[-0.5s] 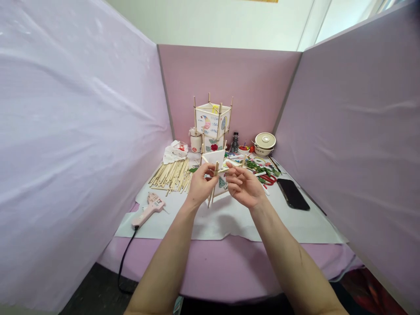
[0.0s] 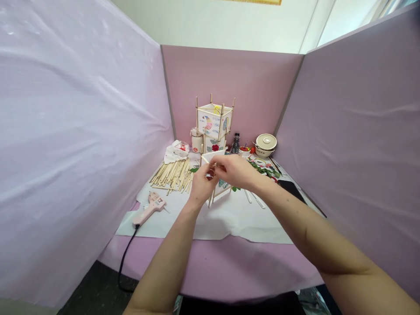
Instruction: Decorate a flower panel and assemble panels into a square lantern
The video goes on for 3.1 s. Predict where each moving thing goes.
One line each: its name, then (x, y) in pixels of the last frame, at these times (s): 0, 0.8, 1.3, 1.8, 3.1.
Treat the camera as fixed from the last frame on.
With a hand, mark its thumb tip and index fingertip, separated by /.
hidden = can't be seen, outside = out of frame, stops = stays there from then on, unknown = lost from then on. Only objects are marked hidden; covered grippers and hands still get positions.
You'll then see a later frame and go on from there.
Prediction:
left hand: (217, 176)/(218, 169) (214, 170)/(215, 166) (212, 169)/(214, 168) (200, 187)/(200, 187) (218, 202)/(216, 204)
right hand: (219, 169)/(212, 170) (218, 166)/(215, 168) (220, 168)/(216, 169) (255, 171)/(252, 164) (240, 190)/(241, 195)

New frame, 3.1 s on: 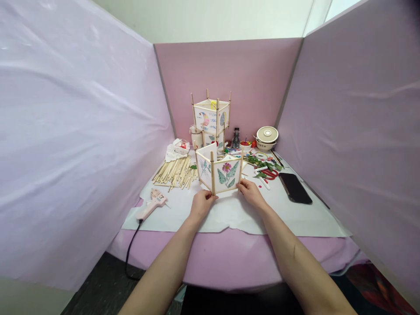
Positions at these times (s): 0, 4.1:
right hand: (238, 184)/(238, 188) (271, 219)/(251, 230)

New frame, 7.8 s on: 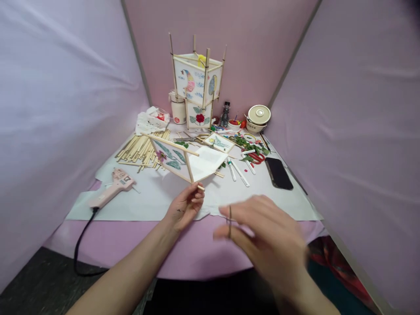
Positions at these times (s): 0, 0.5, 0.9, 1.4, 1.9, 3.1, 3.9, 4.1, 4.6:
joined paper and bamboo lantern panels: (189, 161) (190, 163) (192, 162) (190, 165) (194, 167) (192, 166) (195, 167) (193, 167) (188, 166)
dark rubber band: (230, 221) (207, 190) (215, 190) (214, 192) (213, 193) (209, 193) (218, 197) (217, 196) (211, 193)
right hand: (213, 216)/(214, 213) (207, 192)/(202, 189) (214, 189)/(212, 190) (215, 191)/(213, 192) (207, 192)/(208, 191) (207, 198)/(207, 200) (217, 194)/(222, 200) (220, 192)/(220, 198) (215, 196)/(211, 195)

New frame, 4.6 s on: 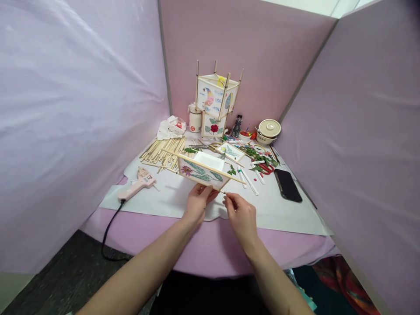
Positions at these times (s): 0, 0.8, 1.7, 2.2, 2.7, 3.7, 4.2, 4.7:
joined paper and bamboo lantern panels: (206, 170) (203, 170) (204, 166) (211, 147) (211, 152) (218, 151) (213, 151) (214, 150)
left hand: (214, 185)/(211, 185) (212, 185)/(210, 184) (215, 192)/(213, 187) (195, 166)/(190, 159) (177, 160)/(179, 161) (198, 174)/(199, 172) (190, 174)/(193, 175) (191, 174)/(193, 175)
right hand: (229, 198)/(225, 197) (224, 193)/(223, 192) (220, 147)/(218, 145) (247, 163)/(247, 163) (234, 177)/(234, 179) (233, 178)/(235, 179) (249, 161)/(247, 163) (244, 156)/(247, 159)

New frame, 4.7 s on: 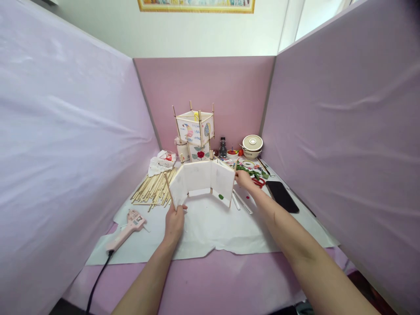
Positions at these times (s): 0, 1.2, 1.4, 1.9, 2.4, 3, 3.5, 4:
joined paper and bamboo lantern panels: (200, 178) (201, 175) (202, 175) (204, 171) (206, 171) (206, 174) (200, 177) (199, 178)
yellow flower panel: hidden (205, 195) (201, 193) (197, 192) (202, 191) (200, 197) (198, 200) (197, 201)
left hand: (181, 207)/(185, 207) (185, 207)/(184, 203) (187, 206)/(186, 201) (191, 209)/(190, 204) (194, 211)/(191, 199) (190, 207)/(184, 195) (181, 182)/(185, 178) (179, 186)/(181, 188)
right hand: (232, 176)/(235, 179) (199, 227)/(199, 228) (193, 221)/(191, 223) (202, 213)/(199, 217) (215, 204)/(216, 206) (215, 208)/(217, 213) (214, 209)/(217, 214) (213, 210)/(215, 213)

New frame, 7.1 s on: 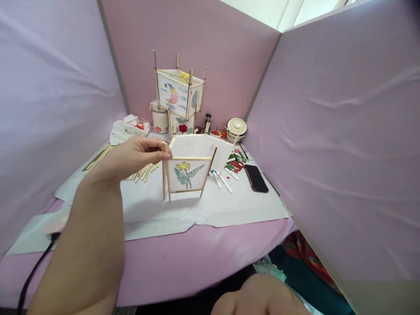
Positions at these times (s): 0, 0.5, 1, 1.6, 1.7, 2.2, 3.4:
joined paper and bamboo lantern panels: hidden (194, 150) (195, 151) (183, 160) (183, 160) (187, 148) (193, 150)
yellow flower panel: hidden (188, 174) (189, 175) (182, 179) (181, 180) (179, 184) (185, 184)
dark rubber band: hidden hidden (231, 274) (161, 146) (158, 150) (168, 156) (187, 165)

